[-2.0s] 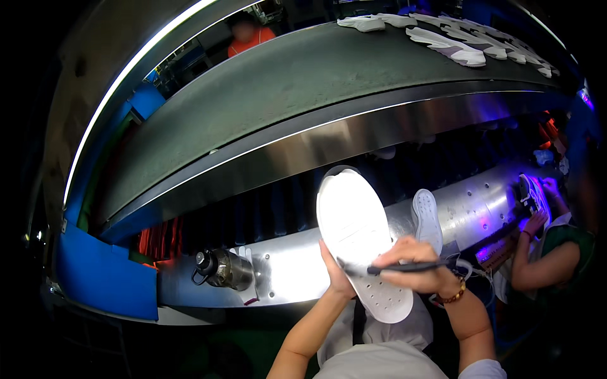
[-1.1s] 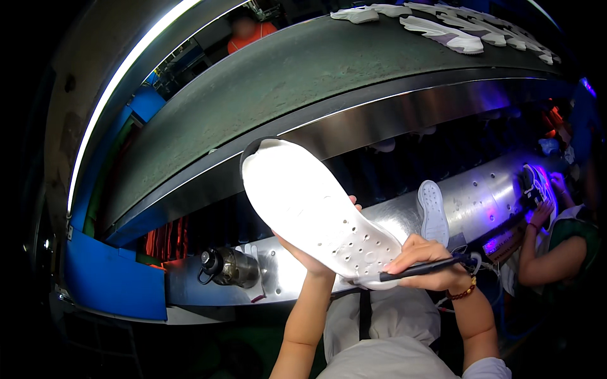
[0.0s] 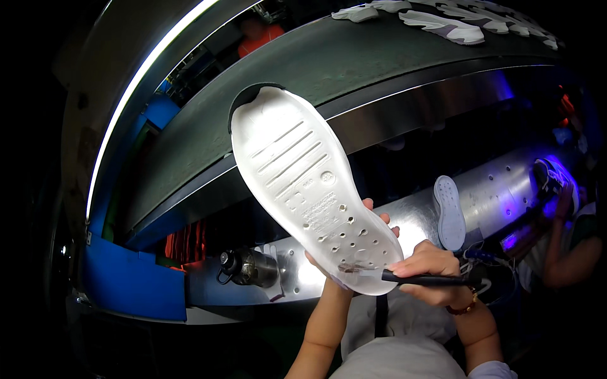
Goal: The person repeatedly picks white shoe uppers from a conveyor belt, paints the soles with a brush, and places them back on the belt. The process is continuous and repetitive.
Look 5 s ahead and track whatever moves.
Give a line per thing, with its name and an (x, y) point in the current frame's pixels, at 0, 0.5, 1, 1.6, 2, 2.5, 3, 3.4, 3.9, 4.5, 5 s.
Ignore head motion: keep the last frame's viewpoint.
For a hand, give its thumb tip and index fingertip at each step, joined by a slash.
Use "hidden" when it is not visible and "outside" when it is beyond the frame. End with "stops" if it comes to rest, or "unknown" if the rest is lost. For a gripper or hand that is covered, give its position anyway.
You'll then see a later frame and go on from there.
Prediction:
white shoe sole with black toe: (308, 189) (315, 186) (337, 177) (402, 210) (396, 247) (381, 254) (372, 255) (374, 249) (355, 243) (340, 233) (326, 223)
black-handled glue brush with tube: (410, 278) (411, 280) (422, 270) (441, 278) (439, 273) (453, 275) (446, 274) (418, 253) (406, 311) (408, 287) (426, 267)
left hand: (297, 253)/(347, 197) (301, 250)/(351, 193) (310, 233)/(368, 192) (355, 244)/(383, 230) (360, 248)/(385, 242) (341, 242)/(369, 240) (316, 235)/(349, 232) (337, 230)/(376, 216) (313, 239)/(351, 217) (293, 233)/(339, 198) (275, 226)/(319, 185)
right hand: (401, 289)/(397, 274) (400, 291)/(396, 275) (409, 284)/(400, 272) (430, 296)/(416, 289) (426, 287)/(413, 285) (441, 284)/(429, 278) (432, 284)/(423, 276) (407, 260)/(404, 253) (397, 311)/(392, 301) (395, 294)/(385, 284) (413, 286)/(406, 271)

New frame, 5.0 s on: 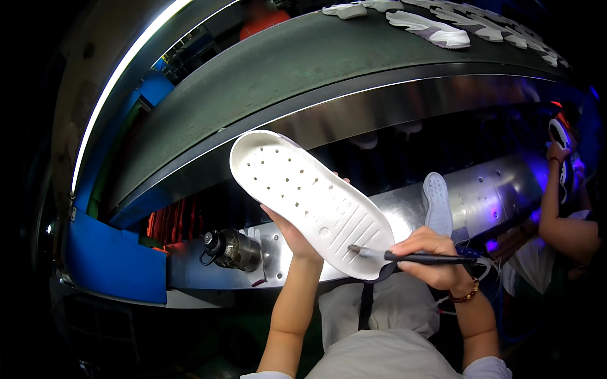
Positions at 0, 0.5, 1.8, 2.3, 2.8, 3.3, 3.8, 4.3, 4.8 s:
white shoe sole with black toe: (313, 206) (317, 167) (318, 162) (403, 191) (397, 230) (381, 242) (364, 248) (359, 252) (365, 239)
black-handled glue brush with tube: (413, 257) (402, 257) (396, 276) (419, 276) (414, 269) (435, 262) (438, 272) (438, 250) (410, 227)
left hand: (261, 205)/(308, 167) (267, 246)/(321, 190) (287, 239)/(335, 191) (332, 240)/(367, 223) (356, 238)/(376, 245) (338, 250)/(352, 257) (311, 265)/(323, 263) (302, 273)/(316, 268) (319, 255)/(347, 255)
right hand: (399, 276)/(392, 260) (405, 263)/(396, 249) (382, 290)/(374, 278) (406, 291)/(393, 286) (407, 283)/(393, 278) (428, 273)/(415, 271) (434, 275)/(421, 271) (431, 259)/(421, 252) (402, 234)/(395, 224)

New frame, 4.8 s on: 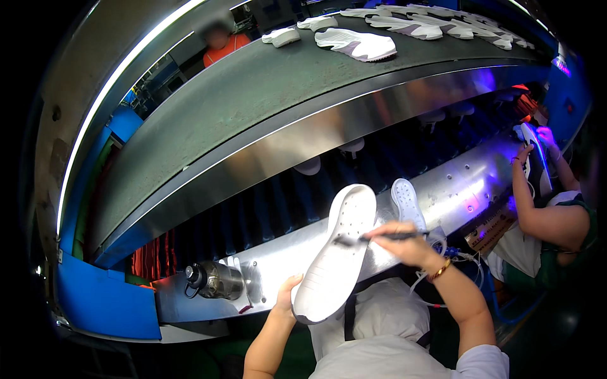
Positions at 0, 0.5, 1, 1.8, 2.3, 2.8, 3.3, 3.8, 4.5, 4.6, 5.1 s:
white shoe sole with black toe: (339, 254) (342, 248) (250, 77) (235, 75) stops
white shoe sole with black toe: (357, 45) (357, 45) (357, 45) (353, 43) (331, 118) (348, 246) (363, 245) (369, 245) (344, 240) (355, 248) (355, 242)
black-handled glue brush with tube: (381, 237) (355, 305) (414, 246) (417, 247) (442, 224) (407, 226) (385, 210) (383, 203) (392, 257) (395, 220) (396, 267)
left hand: (297, 275)/(324, 272) (310, 262)/(331, 259) (226, 111)/(260, 85) (379, 70)/(362, 58) (310, 211)/(328, 169) (338, 262)/(360, 251) (326, 247)/(366, 234) (328, 243)/(367, 228) (304, 238)/(345, 222) (313, 242)/(362, 227) (308, 237)/(348, 214)
right hand: (373, 244)/(366, 235) (346, 309)/(342, 296) (425, 243)/(416, 239) (416, 249)/(414, 243) (442, 223)/(442, 216) (406, 226)/(402, 219) (382, 210)/(379, 204) (375, 205)/(373, 197) (386, 264)/(382, 255) (383, 228)/(380, 218) (384, 279)/(375, 269)

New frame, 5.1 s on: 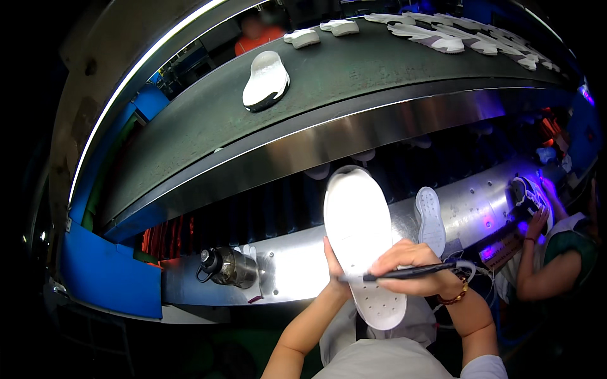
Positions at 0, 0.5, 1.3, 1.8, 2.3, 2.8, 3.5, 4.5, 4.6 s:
white shoe sole with black toe: (363, 246) (340, 222) (311, 202) (316, 187) (308, 178) (328, 168) (396, 229) (358, 250) (356, 247)
black-handled glue brush with tube: (398, 274) (402, 263) (408, 265) (392, 284) (398, 280) (407, 278) (417, 276) (431, 279) (432, 276)
left hand: (320, 236)/(360, 219) (292, 229)/(353, 199) (258, 218)/(321, 172) (289, 256)/(351, 200) (289, 249)/(364, 204) (300, 238)/(359, 193) (352, 256)/(374, 242) (305, 245)/(332, 244) (304, 243)/(332, 242)
right hand: (385, 284)/(378, 273) (395, 276)/(387, 262) (403, 278)/(397, 265) (383, 297)/(381, 281) (388, 291)/(384, 277) (392, 293)/(383, 280) (407, 292)/(398, 287) (420, 283)/(410, 277) (417, 278)/(409, 271)

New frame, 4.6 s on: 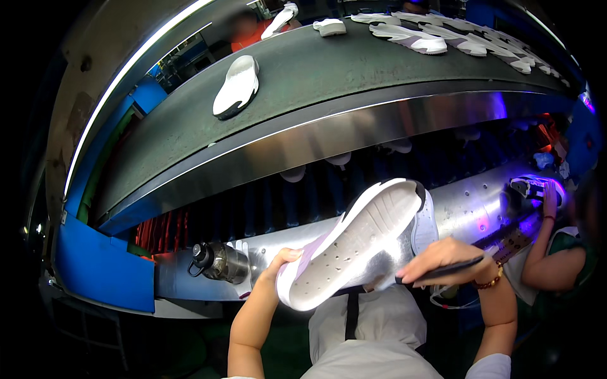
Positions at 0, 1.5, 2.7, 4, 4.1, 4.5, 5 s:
white shoe sole with black toe: (349, 244) (329, 243) (321, 187) (395, 207) (403, 226) (397, 261) (384, 266)
black-handled glue brush with tube: (429, 273) (383, 317) (403, 274) (414, 283) (413, 292) (428, 298) (439, 288)
left hand: (295, 237)/(324, 238) (279, 233)/(328, 204) (257, 225)/(311, 190) (343, 250)/(371, 237) (356, 250)/(380, 247) (370, 267)/(381, 270) (355, 277)/(358, 279)
right hand: (413, 275)/(405, 267) (367, 312)/(364, 305) (409, 276)/(404, 265) (400, 301)/(393, 293) (403, 305)/(395, 300) (415, 306)/(402, 304) (435, 293)/(419, 293)

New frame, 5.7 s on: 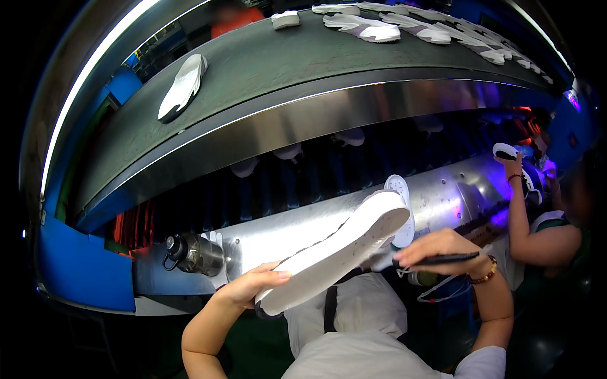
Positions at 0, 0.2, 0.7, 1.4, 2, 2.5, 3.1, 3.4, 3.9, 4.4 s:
white shoe sole with black toe: (337, 252) (337, 251) (344, 233) (333, 228) (327, 238) (361, 242) (242, 39) (257, 40) stops
black-handled glue brush with tube: (424, 260) (421, 254) (381, 208) (432, 232) (422, 238) (435, 236) (438, 236) (438, 240) (428, 243) (422, 247)
left hand: (291, 274)/(298, 267) (293, 269)/(302, 264) (305, 245)/(333, 246) (290, 256)/(320, 242) (280, 276)/(313, 257) (295, 274)/(328, 266) (216, 92)/(255, 74) (235, 69)/(266, 73) (305, 51)/(318, 67) (381, 46)/(372, 28)
right hand: (413, 267)/(403, 260) (409, 264)/(399, 254) (374, 212)/(375, 203) (428, 236)/(424, 228) (425, 237)/(422, 232) (435, 232)/(433, 228) (438, 232)/(438, 228) (435, 235)/(436, 232) (422, 240)/(422, 238) (409, 269)/(407, 267)

